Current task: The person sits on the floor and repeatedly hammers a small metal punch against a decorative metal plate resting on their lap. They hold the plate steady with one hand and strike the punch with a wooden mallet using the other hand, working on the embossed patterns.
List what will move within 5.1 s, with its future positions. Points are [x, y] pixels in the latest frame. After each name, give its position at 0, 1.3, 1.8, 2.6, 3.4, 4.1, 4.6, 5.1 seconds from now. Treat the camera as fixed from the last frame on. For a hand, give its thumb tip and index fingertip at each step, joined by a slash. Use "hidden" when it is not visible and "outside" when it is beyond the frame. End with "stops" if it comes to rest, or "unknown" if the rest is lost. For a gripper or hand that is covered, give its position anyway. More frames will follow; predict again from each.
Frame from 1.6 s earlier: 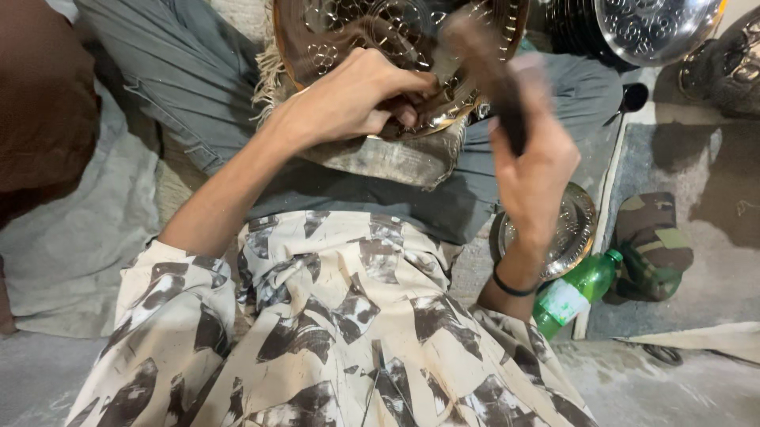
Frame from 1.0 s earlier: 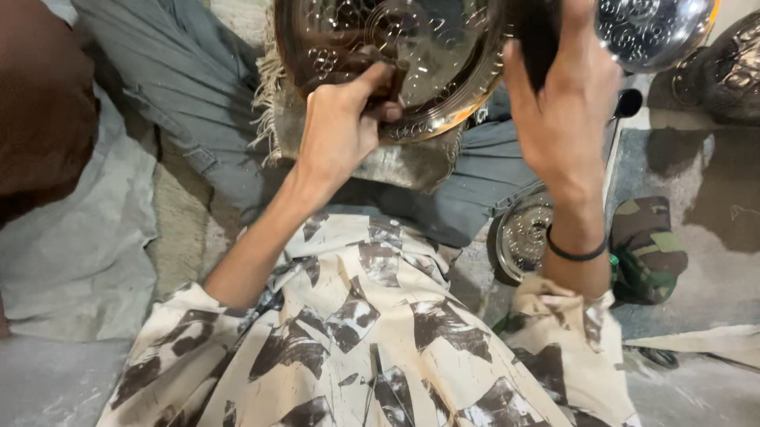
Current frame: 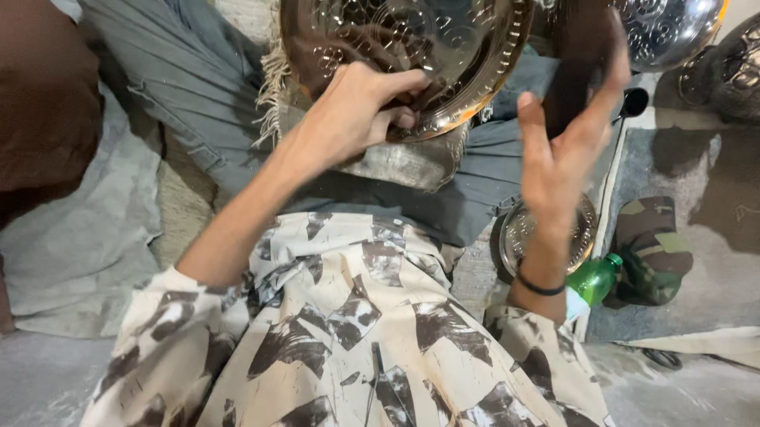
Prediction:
wooden mallet stick: [578, 65] [587, 115] [520, 44] [420, 64] [576, 33] [570, 119] [533, 64] [489, 80]
small metal punch: [416, 93] [425, 113] [405, 90] [363, 100] [349, 87] [412, 78] [435, 88] [425, 95]
left hand: [394, 108]/[425, 82] [389, 123]/[429, 100] [381, 106]/[411, 80] [375, 112]/[365, 76] [364, 114]/[361, 91] [414, 108]/[420, 67] [416, 107]/[433, 77] [397, 109]/[442, 77]
right hand: [512, 99]/[597, 30] [514, 130]/[617, 111] [500, 97]/[542, 21] [491, 77]/outside [500, 75]/[542, 71] [517, 124]/[547, 107] [511, 106]/[560, 62] [520, 104]/[552, 73]

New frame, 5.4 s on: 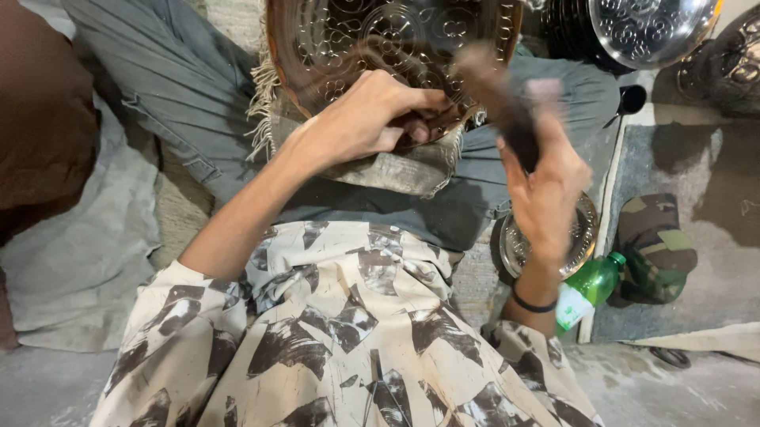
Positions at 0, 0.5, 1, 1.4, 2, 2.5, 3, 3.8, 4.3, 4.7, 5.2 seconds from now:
wooden mallet stick: [499, 104] [565, 83] [471, 88] [531, 34] [495, 55] [531, 94] [519, 108] [553, 61] [483, 24] [546, 41] [582, 109]
small metal punch: [437, 119] [436, 104] [416, 102] [399, 88] [417, 94] [434, 115] [432, 112] [421, 101] [393, 88] [410, 94] [431, 116]
left hand: [406, 128]/[450, 102] [399, 117]/[435, 98] [389, 116]/[431, 92] [377, 116]/[394, 77] [399, 111]/[415, 89] [389, 126]/[436, 98] [409, 122]/[437, 99] [384, 114]/[426, 81] [370, 116]/[387, 73] [383, 111]/[409, 81] [398, 128]/[432, 101]
right hand: [507, 135]/[537, 82] [530, 119]/[594, 88] [507, 105]/[532, 76] [518, 73]/outside [512, 100]/[518, 16] [502, 128]/[553, 86] [495, 152]/[544, 109] [506, 96]/[530, 54] [517, 86]/[496, 35] [500, 84]/outside [515, 129]/[608, 86]

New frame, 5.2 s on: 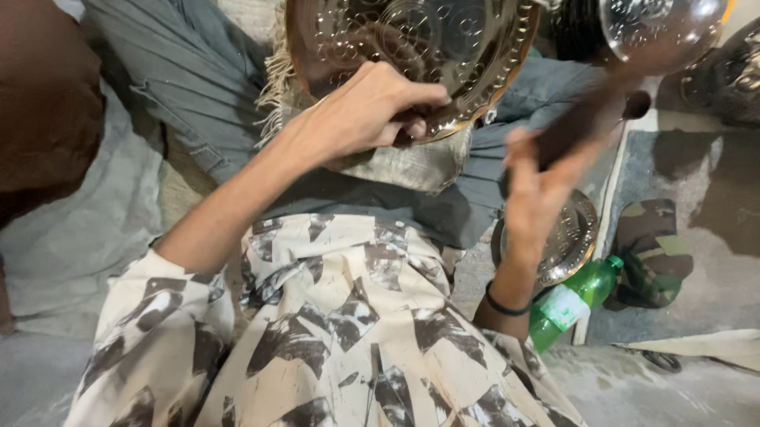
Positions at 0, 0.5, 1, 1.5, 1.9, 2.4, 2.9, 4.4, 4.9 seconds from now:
wooden mallet stick: [588, 113] [480, 137] [558, 131] [445, 69] [560, 20] [485, 63] [499, 101] [466, 83] [433, 63]
small metal punch: [437, 114] [436, 130] [437, 118] [410, 98] [397, 85] [425, 93] [419, 108] [395, 92] [368, 96]
left hand: [404, 125]/[439, 99] [392, 136]/[434, 119] [395, 125]/[441, 104] [374, 118]/[405, 101] [371, 115]/[392, 65] [391, 110]/[420, 82] [392, 118]/[433, 89] [384, 104]/[403, 83] [357, 116]/[372, 59]
right hand: [520, 130]/[615, 90] [476, 157]/[519, 119] [519, 129]/[626, 98] [494, 103]/[496, 55] [501, 74]/[494, 21] [487, 117]/[507, 41] [477, 136]/[535, 71] [495, 127]/[500, 65] [496, 100]/[469, 34]

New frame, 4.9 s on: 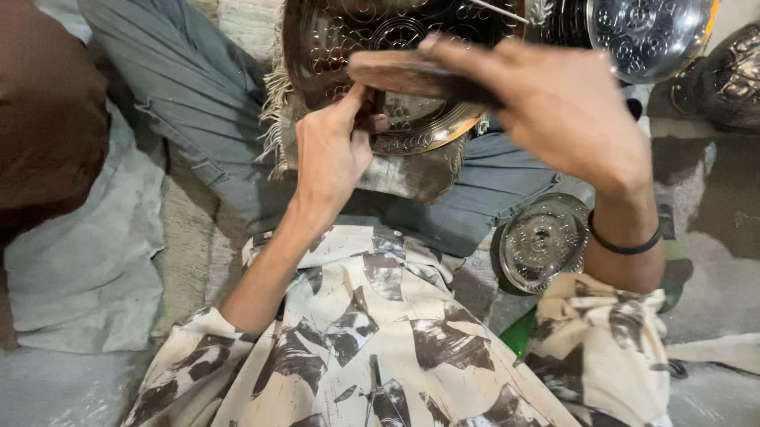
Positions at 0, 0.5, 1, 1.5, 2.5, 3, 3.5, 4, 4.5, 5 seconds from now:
wooden mallet stick: [427, 77] [473, 112] [469, 157] [469, 132] [502, 56] [391, 76] [557, 78] [577, 11] [576, 130] [577, 83]
small metal punch: [366, 109] [402, 112] [420, 123] [422, 128] [371, 97] [352, 121] [347, 114] [353, 109] [393, 94] [421, 103]
left hand: [355, 129]/[369, 74] [387, 124]/[409, 107] [394, 134]/[423, 108] [394, 141]/[420, 118] [351, 119]/[371, 81] [357, 130]/[352, 106] [374, 119]/[366, 105] [375, 115]/[370, 99] [401, 113]/[406, 81] [416, 123]/[428, 92]
right hand: [490, 111]/[462, 49] [483, 156]/[497, 82] [463, 190]/[497, 148] [484, 155]/[523, 120] [475, 90]/[507, 4] [475, 63]/[413, 32] [484, 109]/[523, 101] [502, 55]/[547, 13] [526, 115]/[576, 93] [511, 107]/[545, 75]

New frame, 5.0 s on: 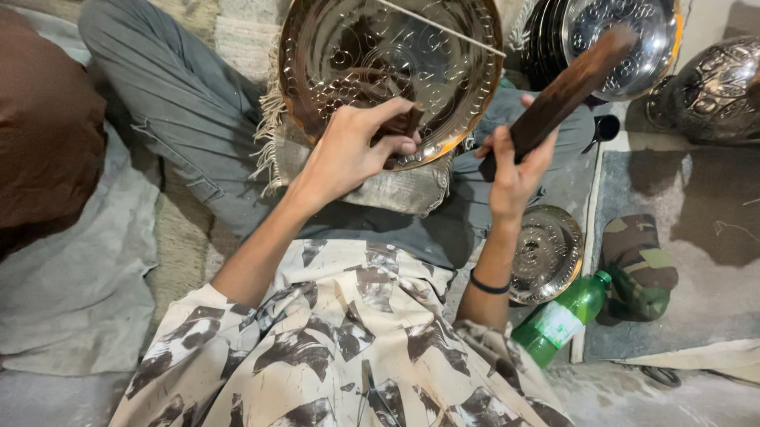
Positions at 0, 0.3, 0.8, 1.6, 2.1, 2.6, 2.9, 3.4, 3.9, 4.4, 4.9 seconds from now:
wooden mallet stick: [558, 101] [561, 80] [489, 82] [607, 159] [526, 166] [584, 146] [622, 129] [547, 114] [517, 67] [574, 91] [556, 159]
small metal punch: [411, 121] [416, 118] [420, 127] [434, 152] [404, 120] [429, 125] [433, 129] [415, 125] [393, 113] [413, 125] [433, 155]
left hand: [406, 139]/[417, 110] [403, 136]/[417, 104] [389, 143]/[423, 107] [393, 160]/[442, 141] [400, 130]/[421, 111] [405, 142]/[432, 115] [405, 147]/[435, 122] [385, 137]/[417, 115] [375, 138]/[392, 98] [386, 142]/[417, 114] [396, 162]/[433, 145]
right hand: [497, 123]/[528, 93] [527, 102]/[575, 68] [502, 125]/[527, 71] [509, 150]/[553, 136] [488, 169]/[529, 145] [512, 154]/[528, 138] [546, 136]/[590, 124] [503, 128]/[546, 91] [512, 112]/[507, 78] [513, 122]/[537, 98] [490, 163]/[528, 152]

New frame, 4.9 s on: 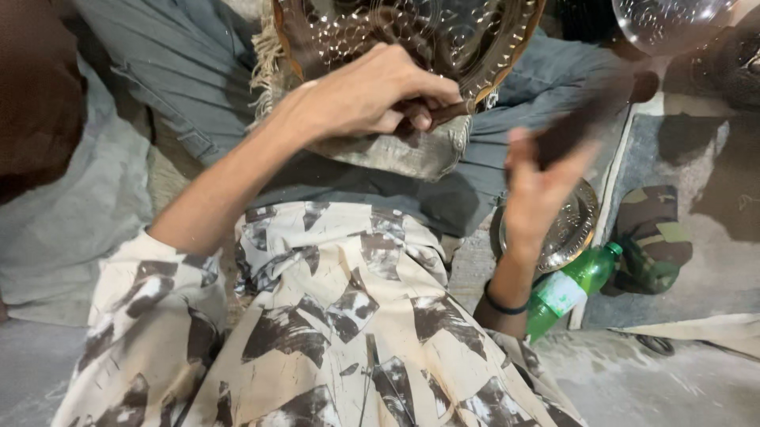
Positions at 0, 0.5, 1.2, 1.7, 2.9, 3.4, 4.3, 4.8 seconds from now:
wooden mallet stick: [582, 121] [611, 89] [562, 51] [572, 22] [490, 113] [625, 112] [520, 19] [527, 105]
small metal punch: [446, 113] [438, 91] [423, 72] [399, 69] [441, 113] [445, 96] [390, 63] [378, 63]
left hand: [406, 119]/[447, 101] [414, 102]/[447, 84] [391, 92]/[422, 64] [382, 88]/[401, 45] [393, 114]/[444, 95] [414, 110]/[445, 84] [376, 86]/[383, 61] [395, 78]/[384, 51]
right hand: [508, 124]/[552, 112] [541, 126]/[586, 120] [522, 81]/[558, 34] [537, 50]/[554, 13] [491, 146]/[536, 105] [524, 122]/[621, 105] [523, 92]/[496, 15] [515, 137]/[564, 118]

